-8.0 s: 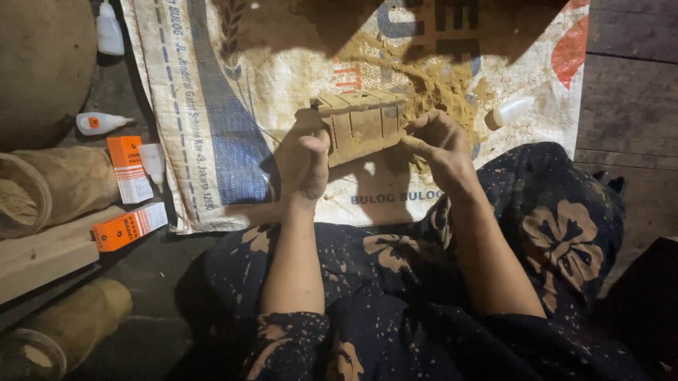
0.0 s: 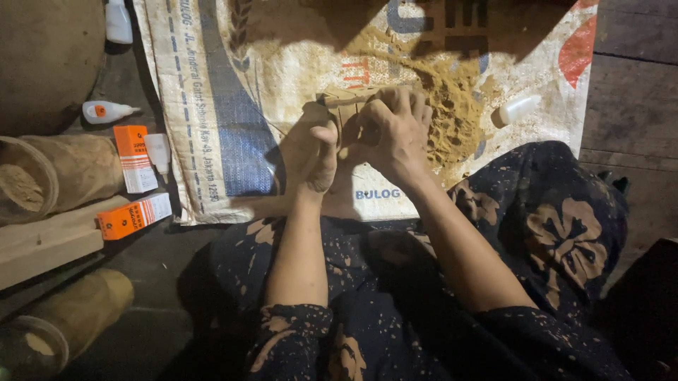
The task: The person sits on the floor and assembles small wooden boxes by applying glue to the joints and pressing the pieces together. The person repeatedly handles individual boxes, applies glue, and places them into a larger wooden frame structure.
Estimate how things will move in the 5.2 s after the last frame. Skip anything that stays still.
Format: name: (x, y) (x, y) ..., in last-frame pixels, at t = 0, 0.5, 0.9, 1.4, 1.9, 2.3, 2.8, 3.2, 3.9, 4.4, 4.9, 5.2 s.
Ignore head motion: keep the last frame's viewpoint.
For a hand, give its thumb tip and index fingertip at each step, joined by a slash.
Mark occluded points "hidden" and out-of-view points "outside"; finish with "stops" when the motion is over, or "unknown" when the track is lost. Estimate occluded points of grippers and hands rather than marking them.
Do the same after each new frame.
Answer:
white plastic glue bottle: (517, 110) (517, 110) (517, 110) (517, 110) (517, 110) (517, 110) (517, 110) (517, 110) (517, 110) (531, 114) (450, 124) (396, 155)
right hand: (350, 150)/(366, 125) (360, 130)/(376, 119) (428, 140)/(429, 143) (395, 129)/(395, 136) (404, 142)/(389, 142) (407, 140)/(392, 139) (431, 138)/(429, 136) (405, 137)/(411, 129) (415, 109)/(426, 105) (506, 105)/(542, 106) (439, 133)/(453, 125) (396, 162)/(402, 148)

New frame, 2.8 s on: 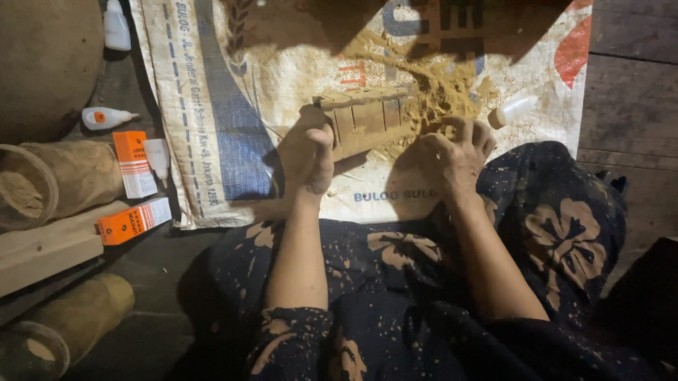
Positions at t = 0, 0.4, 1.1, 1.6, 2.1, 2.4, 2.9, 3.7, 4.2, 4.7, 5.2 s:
white plastic glue bottle: (513, 111) (513, 111) (513, 111) (528, 116) (447, 128) (393, 159) (373, 174) (365, 177) (366, 177) (372, 175) (383, 170)
left hand: (264, 169)/(289, 169) (265, 169)/(294, 167) (259, 172)/(294, 165) (253, 158)/(293, 151) (267, 168)/(305, 155) (272, 169)/(310, 155) (275, 170)/(312, 153) (288, 149)/(327, 131) (305, 125)/(343, 107) (312, 126)/(340, 112) (309, 127)/(338, 117)
right hand: (429, 141)/(427, 138) (402, 140)/(408, 132) (413, 112)/(423, 108) (504, 106)/(540, 108) (437, 136)/(451, 128) (394, 165)/(399, 152) (390, 176)/(384, 169) (377, 181)/(372, 172) (378, 180)/(373, 174) (380, 179)/(378, 171) (386, 173)/(386, 166)

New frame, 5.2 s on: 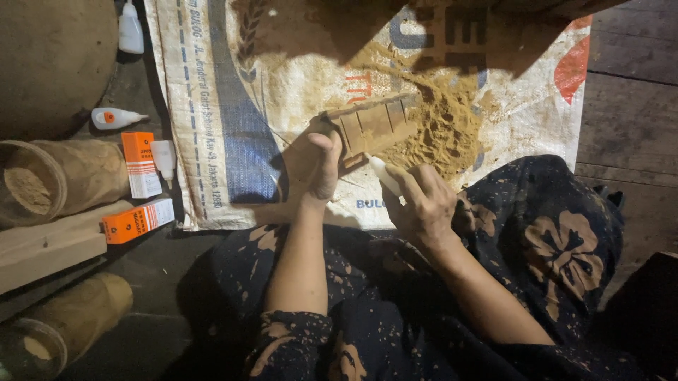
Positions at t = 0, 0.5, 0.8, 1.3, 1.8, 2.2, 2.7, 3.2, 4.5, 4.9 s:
small slotted wooden box: (374, 127) (374, 127) (372, 128) (371, 127) (370, 128) (372, 128) (369, 129) (336, 109) (373, 145) (371, 156)
white plastic glue bottle: (387, 177) (394, 172) (399, 169) (408, 165) (416, 160) (423, 159) (444, 151) (508, 128) (517, 135) (517, 135)
left hand: (312, 133)/(340, 124) (307, 144)/(341, 120) (307, 143)/(341, 119) (299, 161)/(331, 137) (299, 148)/(333, 125) (309, 132)/(347, 109) (338, 145)/(332, 136) (324, 152)/(327, 139) (312, 133)/(340, 116) (300, 134)/(327, 168)
right hand: (388, 180)/(388, 173) (398, 175)/(397, 170) (403, 174)/(401, 167) (408, 167)/(410, 160) (417, 164)/(418, 157) (423, 160)/(426, 153) (438, 155)/(449, 148) (496, 134)/(511, 133) (397, 170)/(405, 159) (419, 146)/(414, 166)

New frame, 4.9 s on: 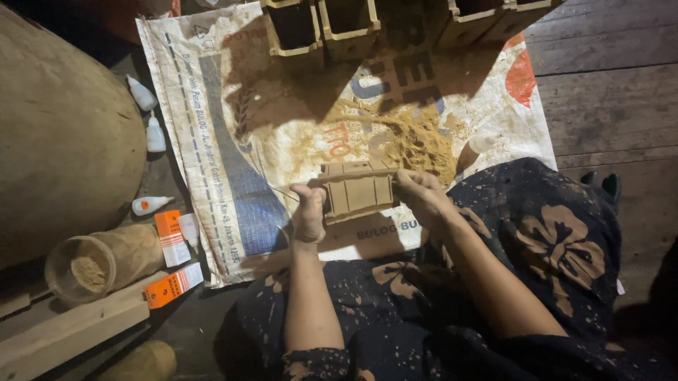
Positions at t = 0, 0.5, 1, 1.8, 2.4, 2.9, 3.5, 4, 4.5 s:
small slotted wooden box: (358, 192) (353, 184) (325, 173) (339, 175) (343, 177) (358, 195) stops
left hand: (294, 186)/(325, 209) (340, 193)/(324, 179) (333, 197)/(342, 192) (361, 204)/(299, 147) (373, 206)/(309, 153) (367, 228)/(335, 154) (364, 231)/(339, 163) stops
right hand: (397, 174)/(397, 192) (401, 168)/(393, 170) (423, 163)/(418, 154) (409, 171)/(413, 171) (385, 177)/(383, 175) (389, 168)/(387, 163) (390, 180)/(390, 173) (388, 177)/(392, 165) (392, 171)/(393, 155)

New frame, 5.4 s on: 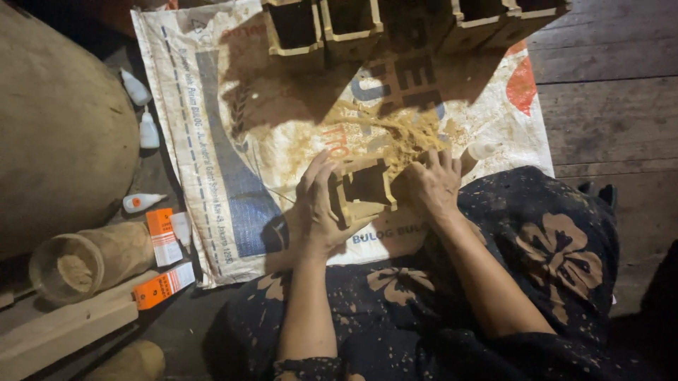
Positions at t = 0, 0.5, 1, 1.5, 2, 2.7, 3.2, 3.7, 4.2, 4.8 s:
small slotted wooden box: (361, 190) (360, 192) (352, 199) (356, 197) (360, 183) (346, 177) (348, 179) (349, 180) (354, 178) (362, 176)
left hand: (375, 216)/(338, 162) (372, 199)/(346, 166) (342, 178)/(348, 162) (338, 180)/(346, 164) (374, 207)/(331, 159) (368, 205)/(317, 154) (368, 207)/(324, 155) (364, 212)/(320, 159) (370, 204)/(325, 157) (358, 192)/(331, 155)
right hand: (410, 170)/(415, 171) (371, 179)/(372, 177) (359, 189)/(353, 189) (372, 190)/(349, 177) (417, 172)/(415, 172) (393, 188)/(394, 189) (383, 192)/(384, 185) (392, 177)/(392, 169) (425, 174)/(418, 166) (363, 205)/(355, 208)

